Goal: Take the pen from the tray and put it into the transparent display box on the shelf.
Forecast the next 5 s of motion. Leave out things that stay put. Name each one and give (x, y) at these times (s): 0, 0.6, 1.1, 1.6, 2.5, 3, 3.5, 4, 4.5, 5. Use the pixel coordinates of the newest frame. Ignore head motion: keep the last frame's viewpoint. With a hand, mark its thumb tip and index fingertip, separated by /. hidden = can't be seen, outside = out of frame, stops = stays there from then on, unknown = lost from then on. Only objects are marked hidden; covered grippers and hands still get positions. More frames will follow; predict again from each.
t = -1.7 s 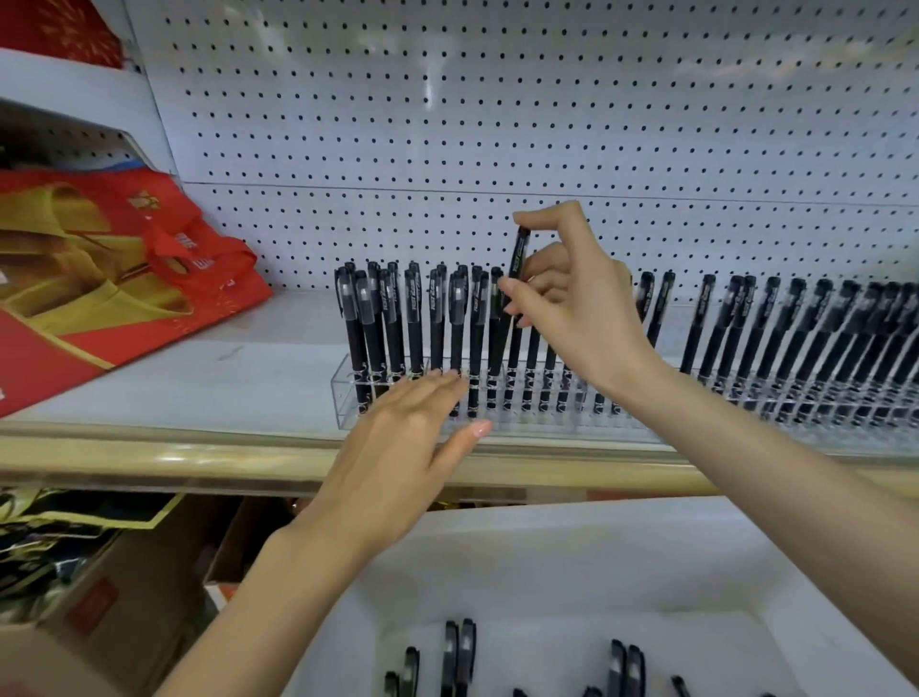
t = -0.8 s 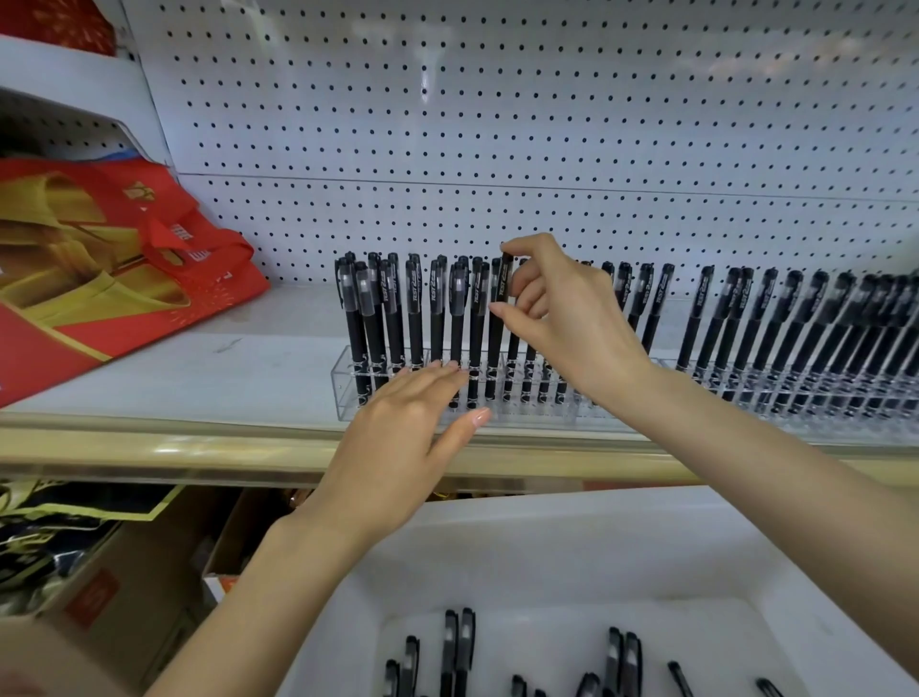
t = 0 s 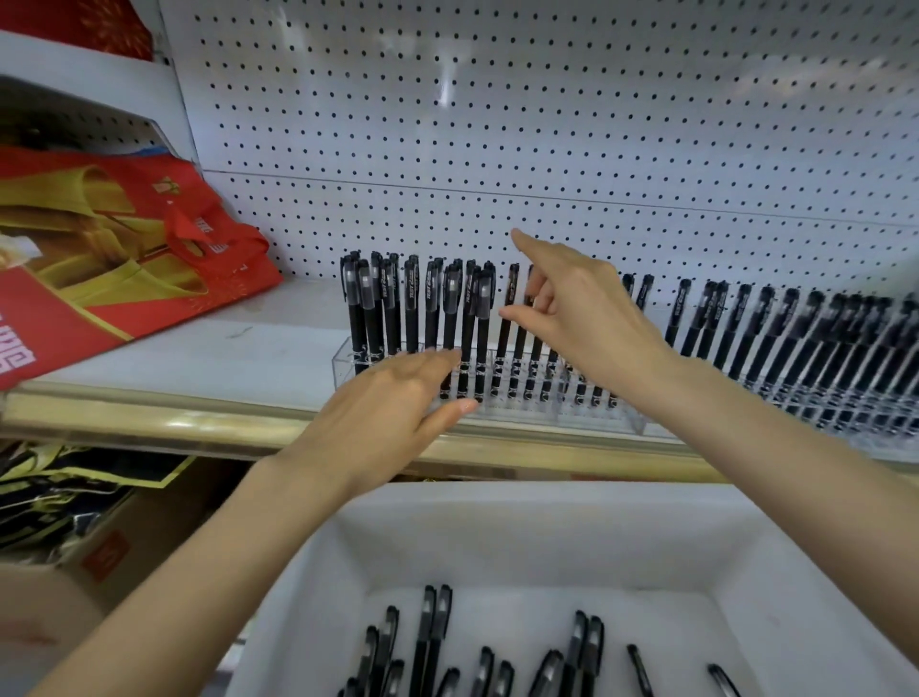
black capped pen: hidden hidden outside outside (602, 579) (563, 309) (527, 287) (506, 318) (503, 327) (503, 327)
black capped pen: hidden hidden outside outside (600, 632) (463, 395) (441, 395) (433, 409) stops
left hand: (478, 396)/(467, 339) outside outside outside (552, 529)/(529, 548) (453, 325)/(459, 331) (427, 332)/(432, 328) (424, 336)/(428, 333) (418, 332)/(426, 330) (419, 336)/(425, 339)
right hand: (501, 304)/(513, 219) outside outside outside (606, 546)/(596, 535) (554, 254)/(571, 268) (525, 257)/(545, 222) (502, 277)/(514, 258) (498, 289)/(508, 277) (486, 274)/(492, 236)

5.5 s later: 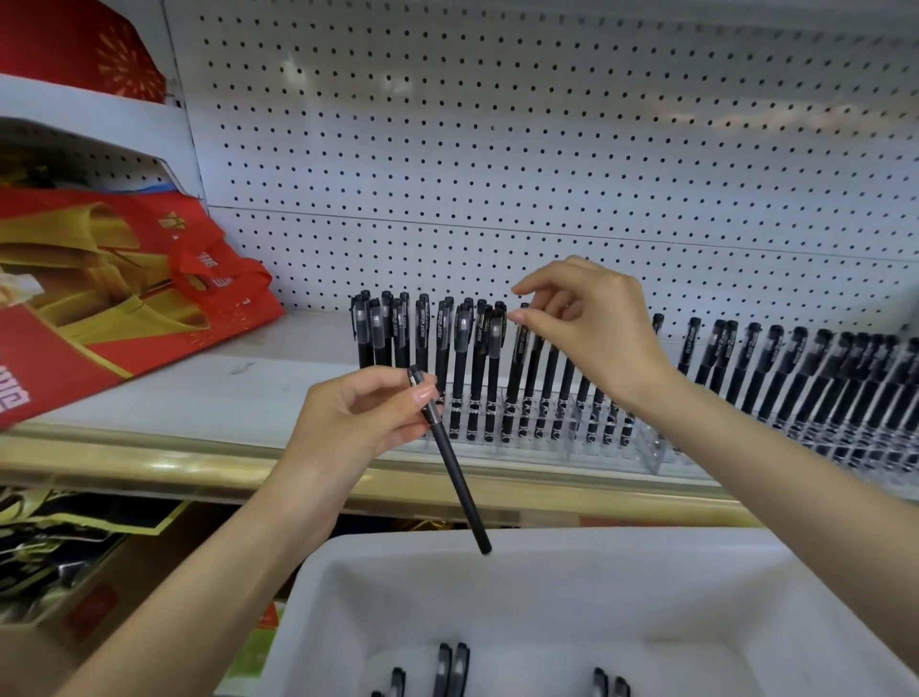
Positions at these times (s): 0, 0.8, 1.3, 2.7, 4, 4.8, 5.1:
black capped pen: (451, 460) (498, 453) (525, 458) (530, 371) (526, 378) stops
left hand: (430, 388)/(438, 386) (487, 364)/(495, 363) (508, 352)/(525, 367) (519, 428)/(510, 369) outside outside (525, 609)/(534, 600)
right hand: (510, 312)/(511, 292) (510, 396)/(509, 399) (516, 402)/(525, 418) (532, 355)/(547, 305) outside outside (644, 678)/(619, 654)

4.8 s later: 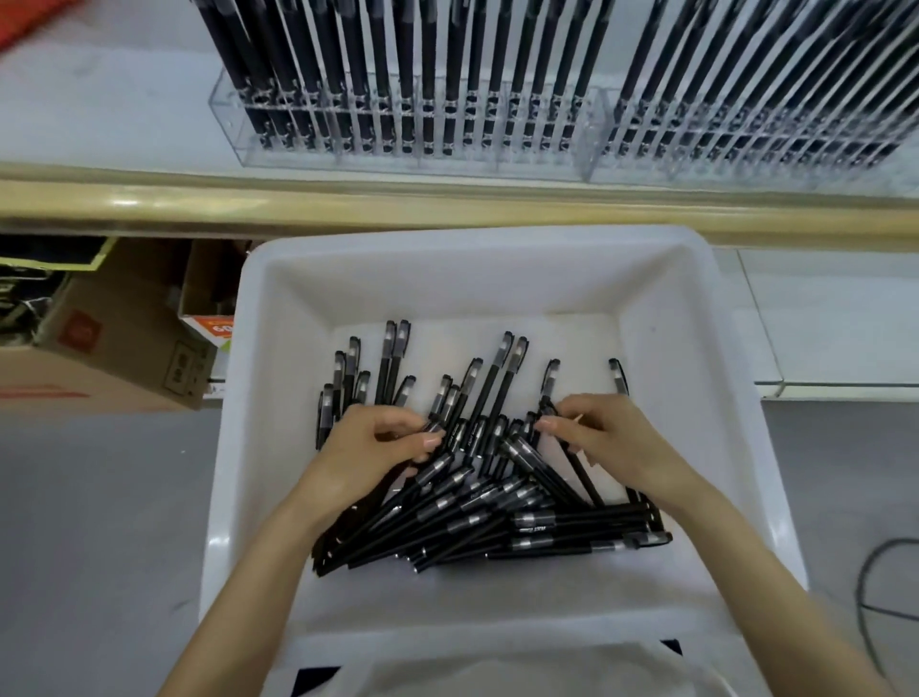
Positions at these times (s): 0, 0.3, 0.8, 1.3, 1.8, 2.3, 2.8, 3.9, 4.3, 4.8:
black capped pen: (572, 457) (519, 376) (540, 3) outside (484, 21) (473, 32) hidden hidden hidden hidden
black capped pen: (398, 471) (402, 372) (387, 253) (398, 160) (398, 181) (396, 184) (465, 153) outside (515, 23) (498, 59)
left hand: (440, 436)/(442, 442) (425, 309)/(436, 302) (361, 168)/(377, 159) (377, 55)/(387, 92) (402, 94)/(395, 125) (405, 99)/(397, 131) outside/(470, 3) (442, 127)/(435, 85) (444, 135)/(439, 82) (446, 128)/(447, 74)
right hand: (537, 419)/(558, 449) (525, 349)/(510, 335) outside outside outside outside (447, 92)/(442, 105) outside outside (506, 9)/outside

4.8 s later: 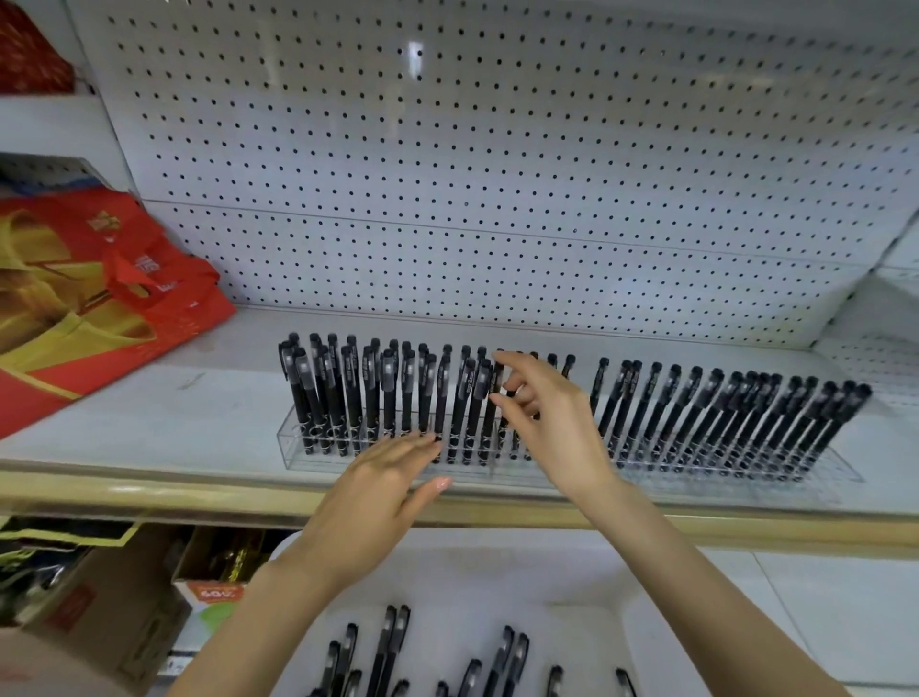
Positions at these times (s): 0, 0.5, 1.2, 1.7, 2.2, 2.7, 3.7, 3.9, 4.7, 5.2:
black capped pen: hidden hidden hidden outside outside (530, 593) (531, 385) (529, 385) (509, 411) (506, 412)
black capped pen: hidden hidden hidden hidden outside (440, 615) (419, 502) (425, 507) (405, 522) (420, 542)
left hand: (451, 476)/(454, 424) (470, 523)/(468, 454) outside outside outside (479, 560)/(470, 545) (427, 435)/(423, 438) (430, 441)/(425, 444) (413, 455)/(413, 454) (428, 474)/(430, 469)
right hand: (494, 394)/(492, 346) (522, 453)/(513, 400) outside outside outside (535, 574)/(526, 555) (545, 353)/(562, 329) (543, 350)/(558, 325) (516, 380)/(521, 357) (528, 382)/(519, 353)

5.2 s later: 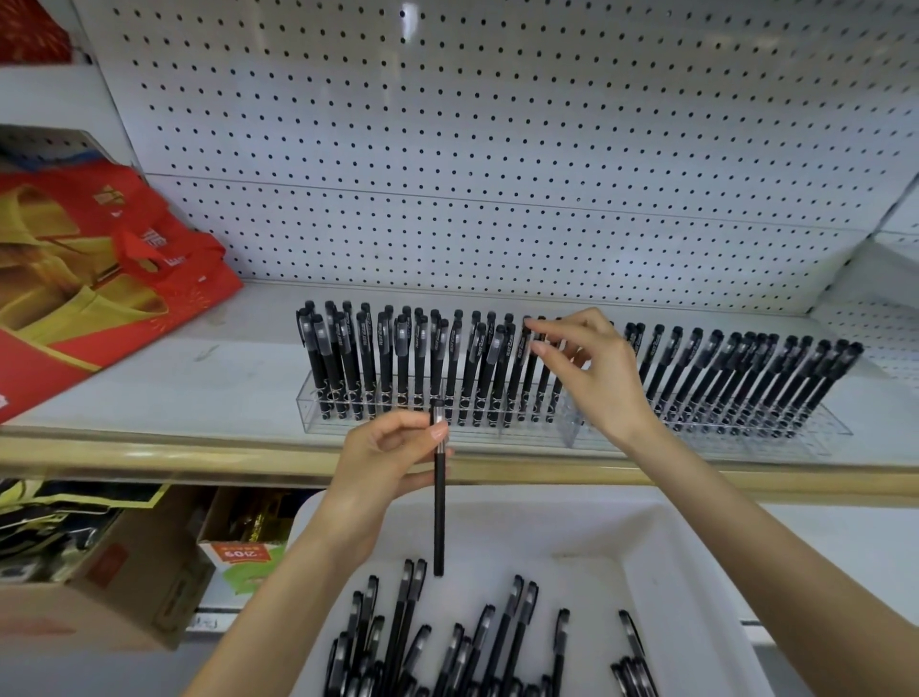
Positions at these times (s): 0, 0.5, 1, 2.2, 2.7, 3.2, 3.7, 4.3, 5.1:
black capped pen: (439, 492) (509, 441) (529, 447) (559, 347) (535, 374) stops
left hand: (446, 429)/(446, 427) (485, 381)/(491, 373) (507, 385)/(523, 380) (493, 435)/(487, 390) (492, 434)/(486, 390) (490, 435)/(487, 390) (505, 517)/(513, 471) outside outside
right hand: (536, 344)/(528, 317) (497, 423)/(475, 440) (510, 425)/(483, 434) (568, 312)/(581, 287) (553, 335)/(543, 324) (550, 340)/(546, 328) (565, 441)/(559, 406) outside outside

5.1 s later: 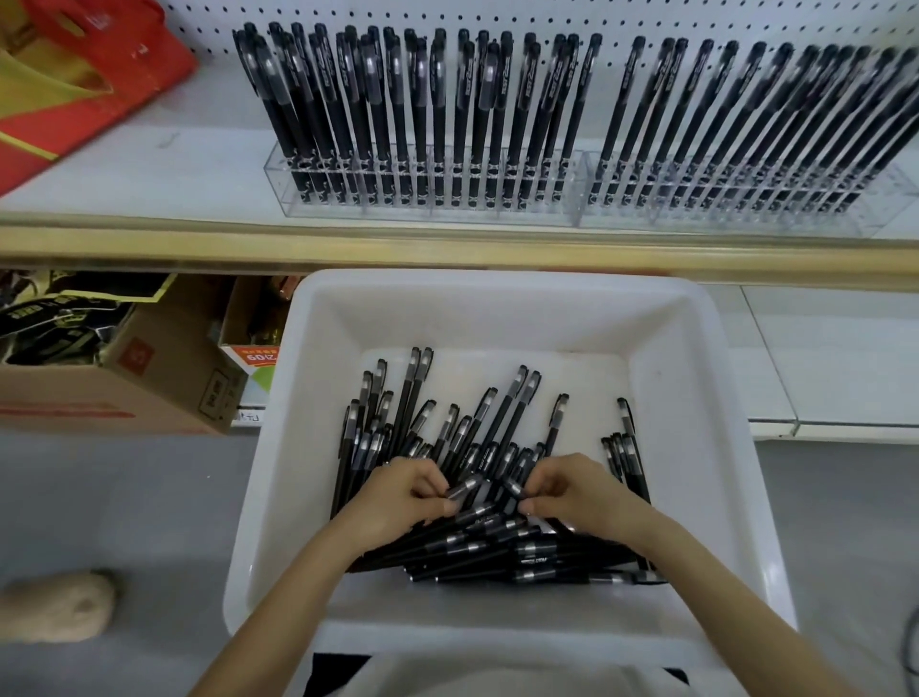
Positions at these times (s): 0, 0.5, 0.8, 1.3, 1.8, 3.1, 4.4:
black capped pen: (540, 509) (561, 322) (628, 129) (603, 33) (590, 48) (561, 64) hidden
black capped pen: (438, 506) (465, 312) (470, 223) (487, 181) (478, 204) (544, 191) (586, 103)
left hand: (457, 508)/(451, 502) (484, 280)/(514, 284) (510, 175)/(529, 160) (502, 128)/(509, 133) (502, 163)/(497, 172) (518, 85)/(543, 103) (525, 198)/(528, 150)
right hand: (517, 508)/(530, 509) (549, 299)/(555, 316) (639, 93)/(626, 99) (611, 14)/outside (599, 29)/outside (529, 168)/(526, 182) (587, 83)/(619, 12)

